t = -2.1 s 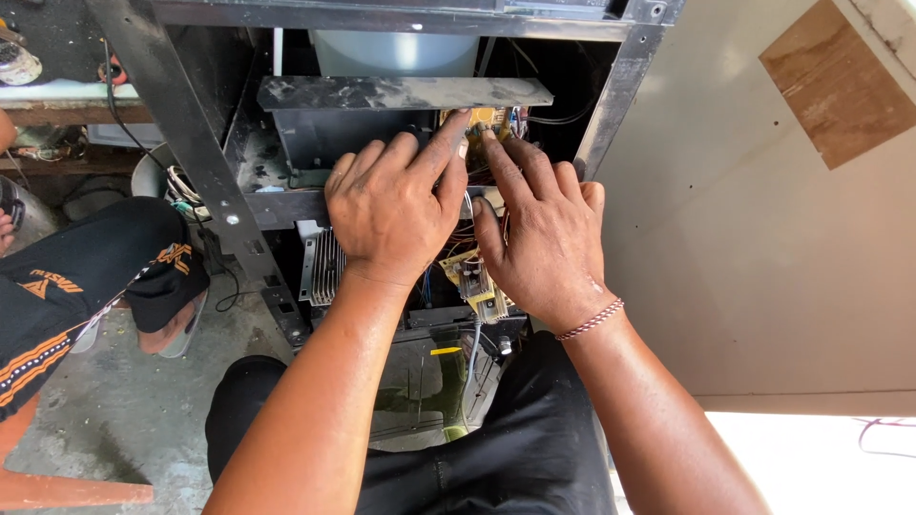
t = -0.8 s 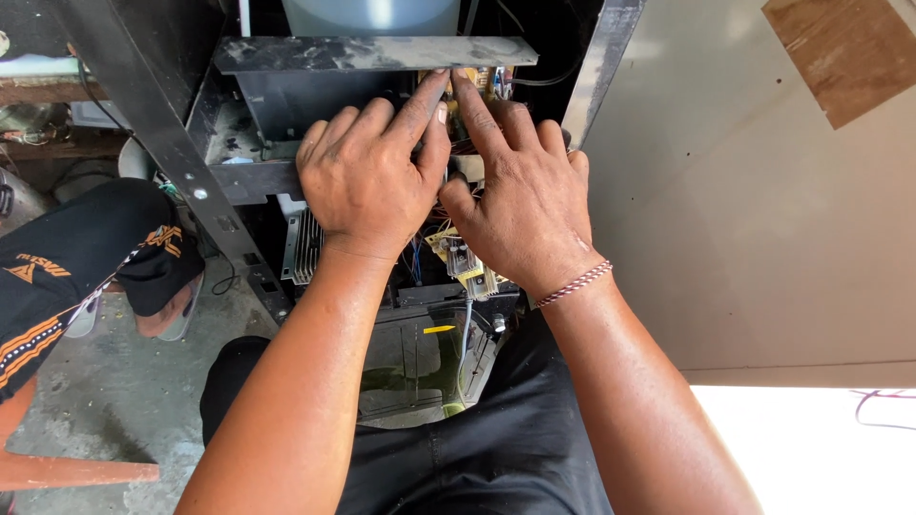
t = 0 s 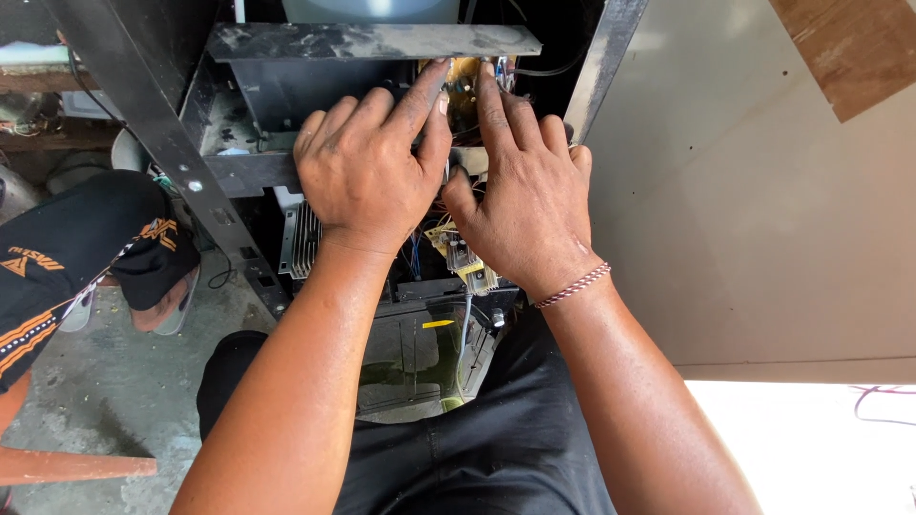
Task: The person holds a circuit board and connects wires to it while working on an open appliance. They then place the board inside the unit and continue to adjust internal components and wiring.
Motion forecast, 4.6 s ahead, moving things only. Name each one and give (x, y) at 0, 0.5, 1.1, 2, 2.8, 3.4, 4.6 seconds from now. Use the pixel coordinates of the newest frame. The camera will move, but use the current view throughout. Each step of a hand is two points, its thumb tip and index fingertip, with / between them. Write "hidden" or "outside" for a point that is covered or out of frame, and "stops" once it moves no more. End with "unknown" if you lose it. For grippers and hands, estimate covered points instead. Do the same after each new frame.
left hand: (432, 95)/(440, 58) (432, 95)/(442, 56) (430, 95)/(441, 59) (429, 95)/(440, 60) (430, 91)/(441, 57) (427, 94)/(441, 57) (429, 94)/(419, 81)

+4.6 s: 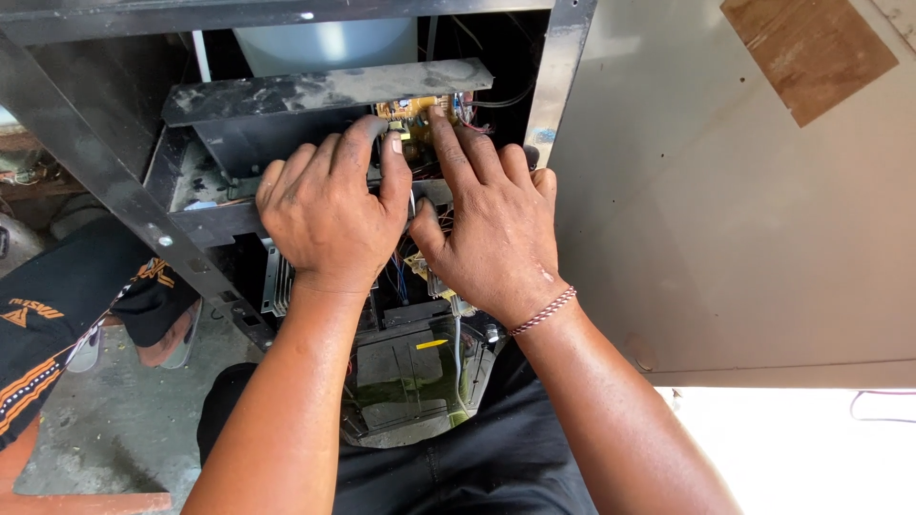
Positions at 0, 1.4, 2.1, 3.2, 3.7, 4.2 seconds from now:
right hand: (426, 208)/(436, 111) (424, 209)/(436, 114) (422, 209)/(432, 116) (426, 212)/(425, 130) (424, 210)/(417, 127) (425, 215)/(433, 163)

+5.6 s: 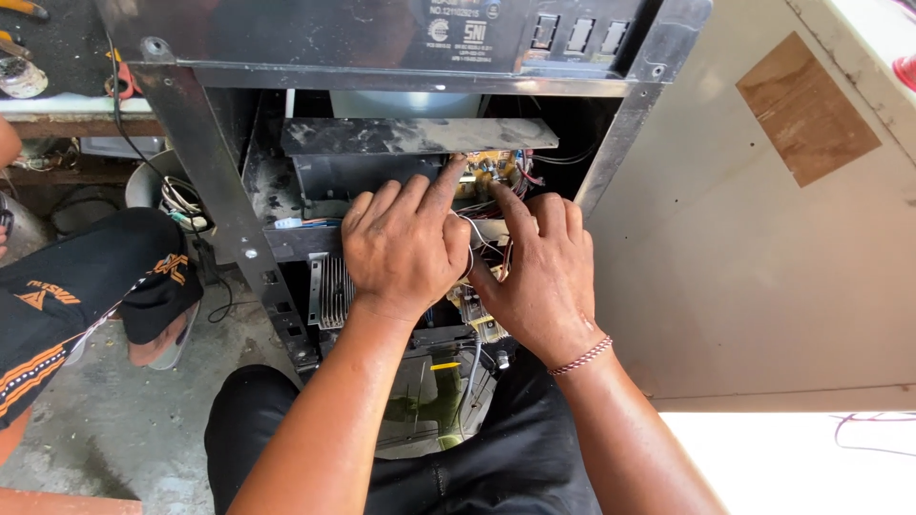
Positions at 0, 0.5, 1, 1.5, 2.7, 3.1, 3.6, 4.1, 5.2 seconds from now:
left hand: (445, 210)/(462, 164) (444, 211)/(462, 165) (444, 210)/(462, 163) (447, 208)/(461, 164) (444, 209)/(450, 189) (442, 207)/(454, 185) stops
right hand: (467, 256)/(495, 190) (468, 261)/(484, 198) (473, 262)/(478, 193) (469, 260)/(479, 191) (470, 271)/(476, 192) (472, 271)/(492, 187) stops

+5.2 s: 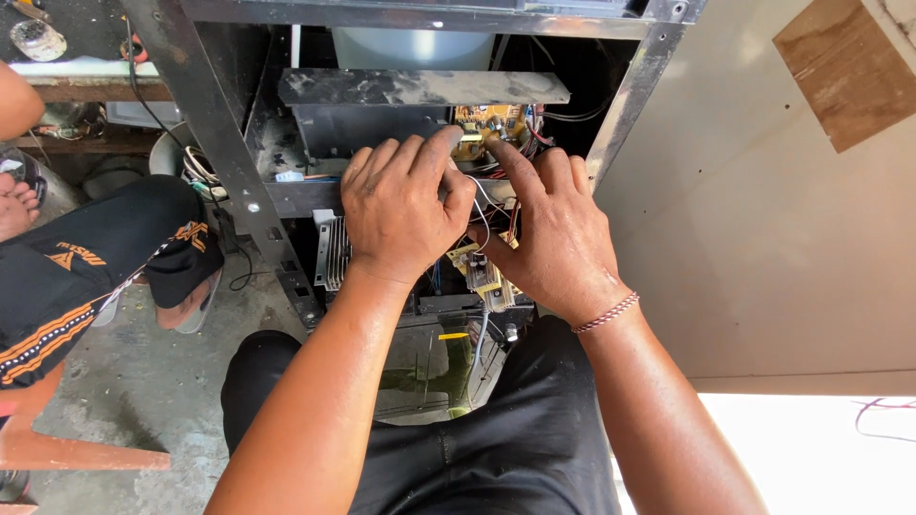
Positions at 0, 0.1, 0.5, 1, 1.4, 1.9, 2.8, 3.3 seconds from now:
left hand: (443, 164)/(455, 135) (444, 165)/(453, 136) (445, 165)/(453, 134) (441, 164)/(458, 135) (446, 160)/(460, 131) (456, 167)/(451, 147) (458, 177)/(444, 164) (463, 182)/(447, 159)
right hand: (475, 230)/(491, 141) (475, 229)/(492, 140) (477, 230)/(490, 140) (475, 229)/(492, 141) (478, 227)/(493, 140) (502, 237)/(505, 150) (526, 235)/(515, 157) (518, 244)/(518, 157)

